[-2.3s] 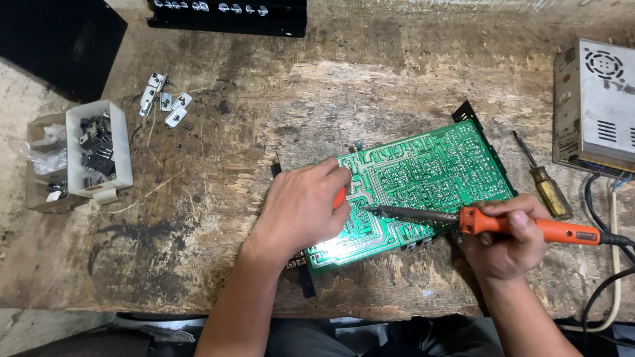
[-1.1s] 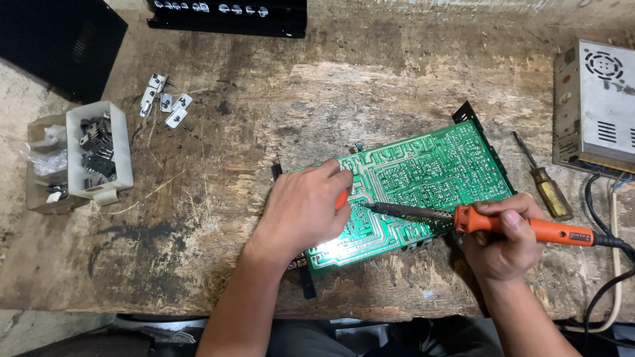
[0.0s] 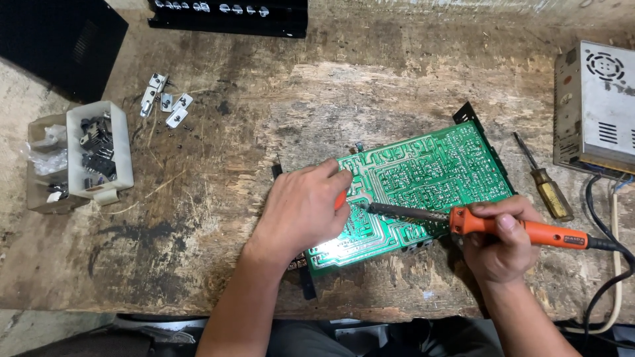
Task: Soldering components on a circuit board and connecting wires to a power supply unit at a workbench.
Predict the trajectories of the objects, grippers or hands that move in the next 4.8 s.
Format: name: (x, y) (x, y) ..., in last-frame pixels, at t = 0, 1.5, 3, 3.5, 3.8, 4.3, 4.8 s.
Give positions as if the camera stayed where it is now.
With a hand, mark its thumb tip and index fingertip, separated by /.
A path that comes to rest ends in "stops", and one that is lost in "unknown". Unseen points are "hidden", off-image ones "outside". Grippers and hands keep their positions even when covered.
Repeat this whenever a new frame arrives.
orange soldering iron: (468, 221) (464, 222) (459, 224) (452, 223) stops
orange solder spool: (340, 199) (340, 202) (331, 199) stops
left hand: (342, 197)/(343, 187) (344, 200)/(346, 185) (337, 199)/(338, 188) (326, 199)/(337, 186) stops
right hand: (503, 219)/(484, 216) (498, 219)/(478, 215) (492, 225)/(473, 218) (483, 226)/(464, 214) stops

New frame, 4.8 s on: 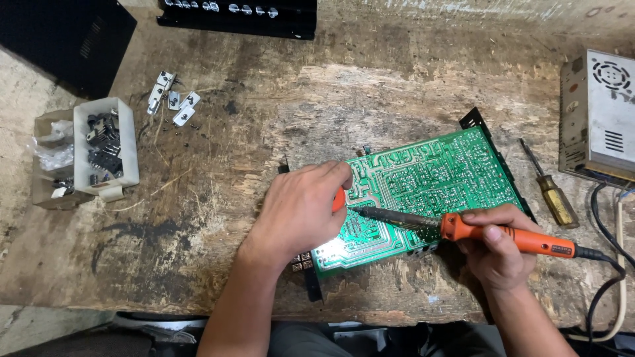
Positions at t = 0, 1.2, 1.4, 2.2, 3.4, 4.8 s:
orange soldering iron: (459, 228) (506, 224) outside outside stops
orange solder spool: (338, 199) (223, 147) (225, 149) (235, 157) stops
green circuit board: (404, 199) (404, 199) (404, 199) (400, 197) (528, 190) (434, 151)
black cable with blue and brown wire ends: (608, 236) (608, 236) (608, 236) (608, 236) (585, 305) (549, 337)
left hand: (335, 201)/(346, 189) (241, 149)/(210, 147) unknown
right hand: (490, 231)/(473, 219) (567, 244)/(537, 221) outside outside outside outside

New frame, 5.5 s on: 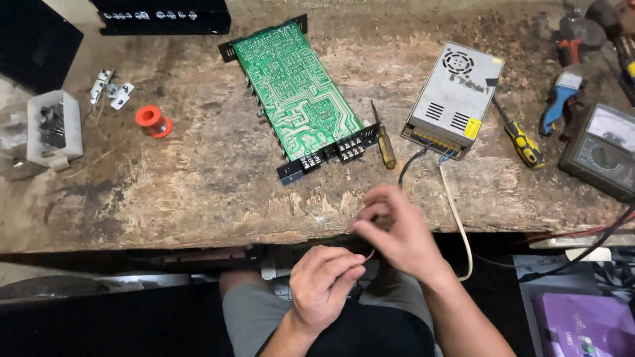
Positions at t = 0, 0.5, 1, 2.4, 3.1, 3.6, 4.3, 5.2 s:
black cable with blue and brown wire ends: (382, 236) (397, 222) (395, 233) (378, 220) (394, 222) (383, 220) (377, 222) (373, 227)
left hand: (362, 267)/(360, 258) (344, 232)/(339, 233) (356, 268)/(352, 270) (332, 217)/(337, 220) (355, 226)/(365, 220) (369, 237)/(370, 238) (364, 235)/(370, 238) (362, 240)/(364, 238)
right hand: (352, 226)/(363, 204) (354, 262)/(377, 255) (404, 185)/(400, 207) (377, 310)/(364, 255) (405, 222)/(394, 205) (374, 227)/(376, 233) (376, 238)/(371, 230) (369, 242)/(364, 235)

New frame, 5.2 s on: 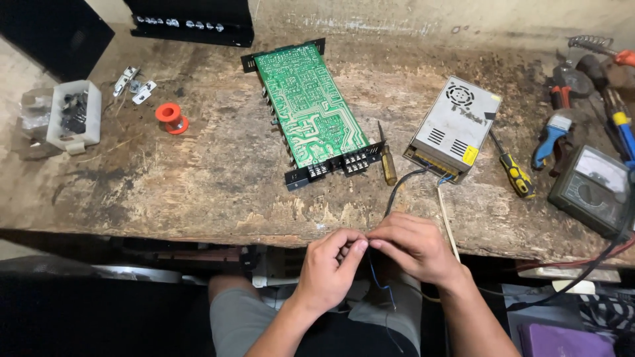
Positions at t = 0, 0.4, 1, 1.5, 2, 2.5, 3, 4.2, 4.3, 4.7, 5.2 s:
amber-handled screwdriver: (386, 155) (386, 155) (386, 155) (386, 155) (386, 155) (386, 155) (386, 155) (348, 165) (345, 161) (344, 159) (337, 149)
black cable with blue and brown wire ends: (370, 241) (373, 234) (374, 233) (371, 231) (368, 232) (368, 239) (366, 240) (348, 225) stops
left hand: (364, 244)/(366, 243) (366, 246)/(366, 244) (370, 246)/(369, 244) (367, 243)/(364, 240) (359, 244)/(358, 240) (361, 245)/(361, 241) (359, 244)/(358, 241) (314, 187)/(317, 192) stops
right hand: (371, 245)/(367, 238) (381, 228)/(386, 255) (383, 234)/(379, 239) (374, 239)/(373, 232) (370, 238)/(371, 239) (369, 245)/(369, 232) (366, 243)/(366, 238) (350, 163)/(352, 152) (346, 156)/(351, 148) (342, 156)/(350, 149) (332, 145)/(343, 138)

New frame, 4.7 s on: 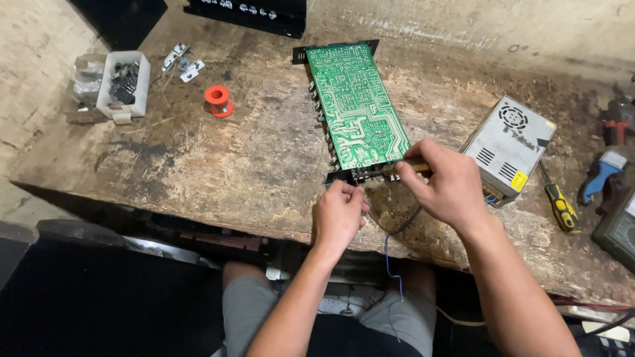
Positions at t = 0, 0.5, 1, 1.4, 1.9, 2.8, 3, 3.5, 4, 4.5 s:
amber-handled screwdriver: (400, 168) (396, 156) (394, 154) (378, 154) (372, 155) (386, 144) (377, 153) (371, 152) (372, 143) (373, 144)
right hand: (399, 165)/(408, 158) (392, 152)/(403, 146) (388, 150)/(397, 145) (378, 146)/(384, 141) (367, 148)/(381, 145) (383, 153)/(383, 144) (380, 151)/(379, 146) (371, 145)/(378, 141) (371, 153)/(369, 138) (367, 146)/(373, 135)

